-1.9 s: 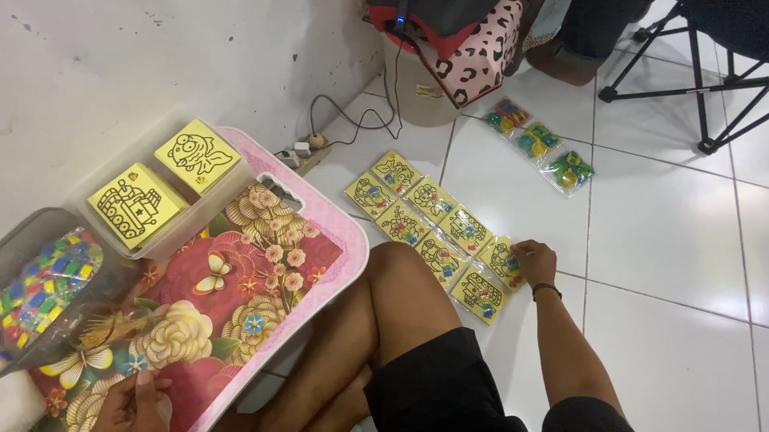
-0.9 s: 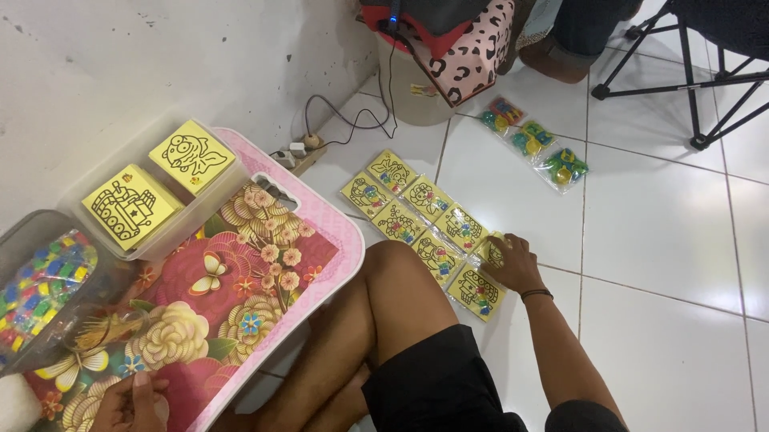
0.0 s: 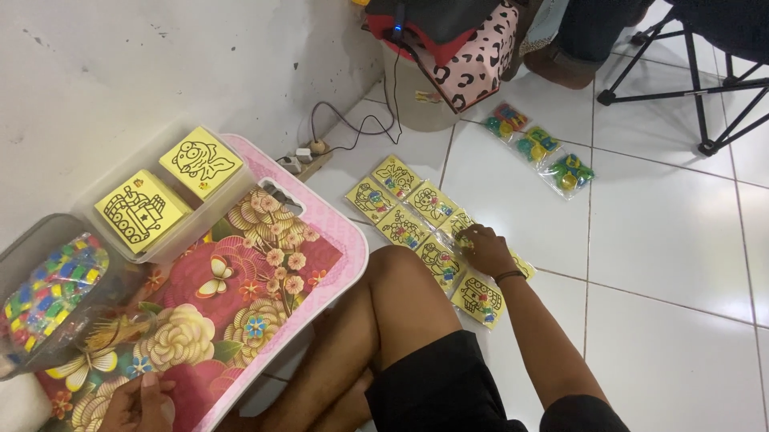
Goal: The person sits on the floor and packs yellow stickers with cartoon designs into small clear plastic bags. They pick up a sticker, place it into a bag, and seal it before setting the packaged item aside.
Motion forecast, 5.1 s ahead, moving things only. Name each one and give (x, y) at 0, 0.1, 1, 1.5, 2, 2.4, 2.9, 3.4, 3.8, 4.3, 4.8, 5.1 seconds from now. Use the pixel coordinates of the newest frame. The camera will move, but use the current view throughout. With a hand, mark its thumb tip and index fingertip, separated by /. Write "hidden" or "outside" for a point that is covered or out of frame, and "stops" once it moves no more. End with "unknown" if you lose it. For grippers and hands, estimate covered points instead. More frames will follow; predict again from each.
right hand: (464, 249)/(460, 235) (461, 250)/(464, 233) (462, 244)/(462, 237) (458, 249)/(462, 237) (430, 279)/(432, 256) (438, 269)/(433, 258) (442, 265)/(441, 264) (443, 264)/(431, 240) (437, 275)/(430, 258) (442, 277)/(430, 253) (448, 275)/(428, 255) (442, 270)/(426, 253)

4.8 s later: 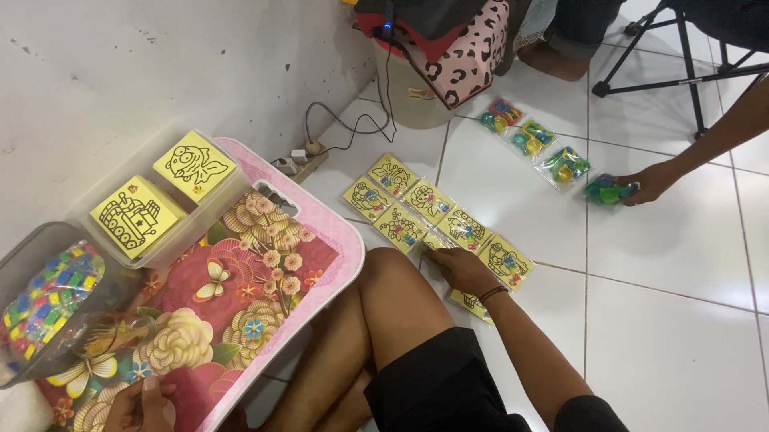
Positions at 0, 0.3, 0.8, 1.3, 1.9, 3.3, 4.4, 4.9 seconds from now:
right hand: (445, 270)/(425, 250) (439, 265)/(423, 247) (436, 273)/(424, 244) (433, 264)/(425, 245) (440, 273)/(430, 251) (471, 242)/(459, 232) (469, 237)/(467, 237) (473, 238)/(467, 234)

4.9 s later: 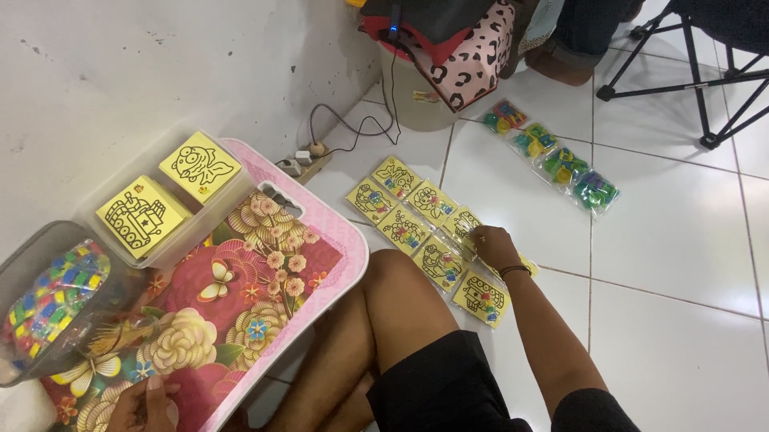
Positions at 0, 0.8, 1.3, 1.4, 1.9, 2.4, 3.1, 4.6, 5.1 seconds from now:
bagged yellow cartoon sticker: (441, 263) (441, 263) (441, 263) (441, 263) (441, 263) (441, 263) (441, 263) (441, 258) (446, 246)
right hand: (477, 240)/(471, 236) (476, 241)/(472, 239) (477, 238)/(473, 235) (475, 236)/(474, 234) (469, 245)/(470, 244) (440, 217)/(439, 213) (432, 212)/(432, 204) (430, 275)/(434, 247) (433, 261)/(444, 225)

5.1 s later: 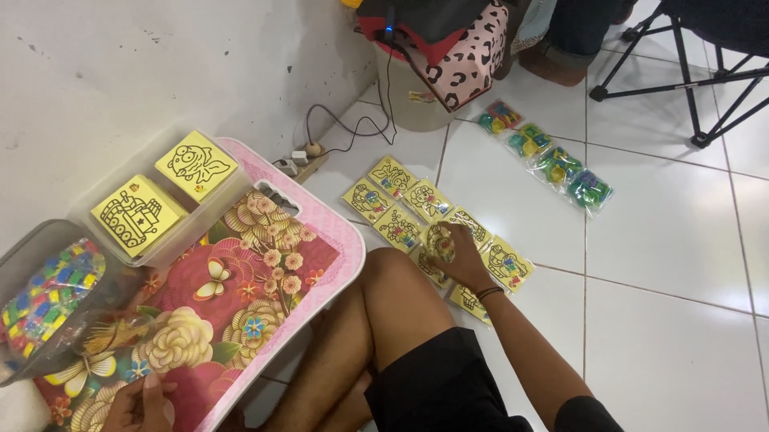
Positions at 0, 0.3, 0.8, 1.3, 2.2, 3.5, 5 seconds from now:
bagged yellow cartoon sticker: (441, 245) (459, 245) (493, 284) (488, 296) (476, 292) stops
right hand: (428, 260)/(439, 224) (451, 266)/(457, 221) (494, 305)/(480, 268) (502, 313)/(481, 273) (468, 303)/(460, 276) (458, 306)/(463, 288) (453, 259)/(453, 238)

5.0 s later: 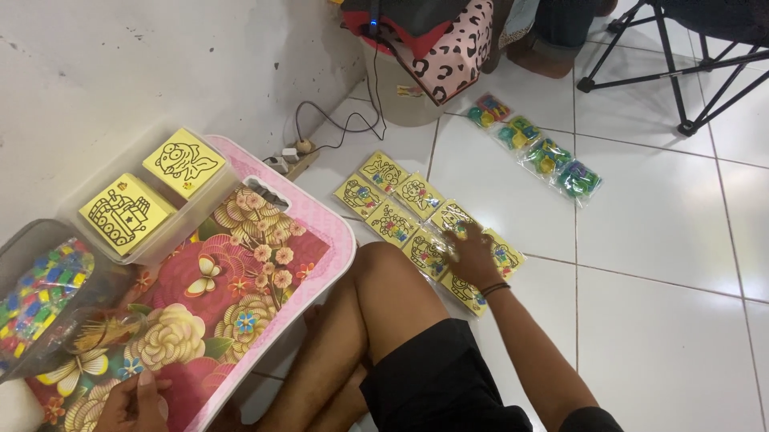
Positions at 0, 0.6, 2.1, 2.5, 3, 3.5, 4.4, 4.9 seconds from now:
small clear plastic bag: hidden hidden hidden hidden hidden hidden outside (128, 325)
left hand: (145, 379)/(151, 381) (147, 376)/(154, 381) (100, 398)/(118, 396) (21, 425)/(58, 398) outside outside outside (119, 362)/(111, 360)
right hand: (446, 254)/(444, 233) (423, 266)/(419, 245) (129, 340)/(155, 325) (139, 302)/(172, 308) (160, 280)/(187, 291) (151, 285)/(178, 294) (161, 263)/(184, 287) (164, 264)/(154, 298)

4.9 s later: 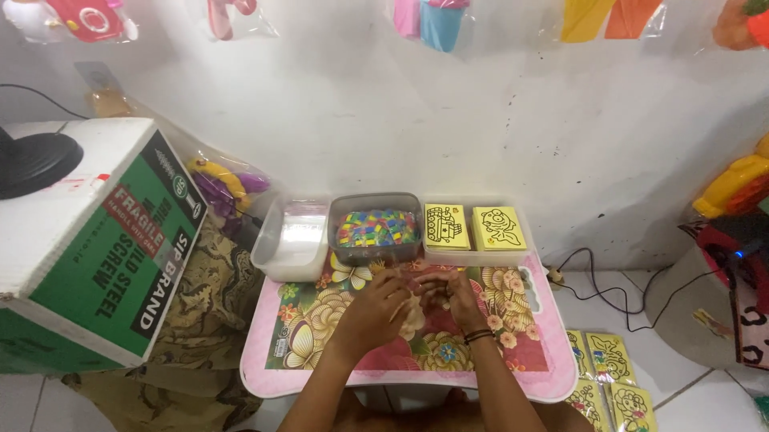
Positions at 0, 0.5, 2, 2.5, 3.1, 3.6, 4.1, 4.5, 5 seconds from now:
small clear plastic bag: (415, 286) (393, 289) (386, 290) (391, 298) (399, 291) (389, 301) stops
left hand: (414, 305)/(410, 299) (370, 286)/(360, 272) (367, 287)/(366, 294) (373, 297)/(372, 295) (373, 296)/(376, 297) (354, 292)/(359, 292) stops
right hand: (452, 271)/(417, 279) (425, 284)/(424, 276) (438, 272)/(427, 266) (418, 293)/(411, 283) (442, 272)/(429, 266) (479, 252)/(477, 248) (486, 240)/(489, 238) (487, 242)/(492, 237) (501, 239)/(507, 240)

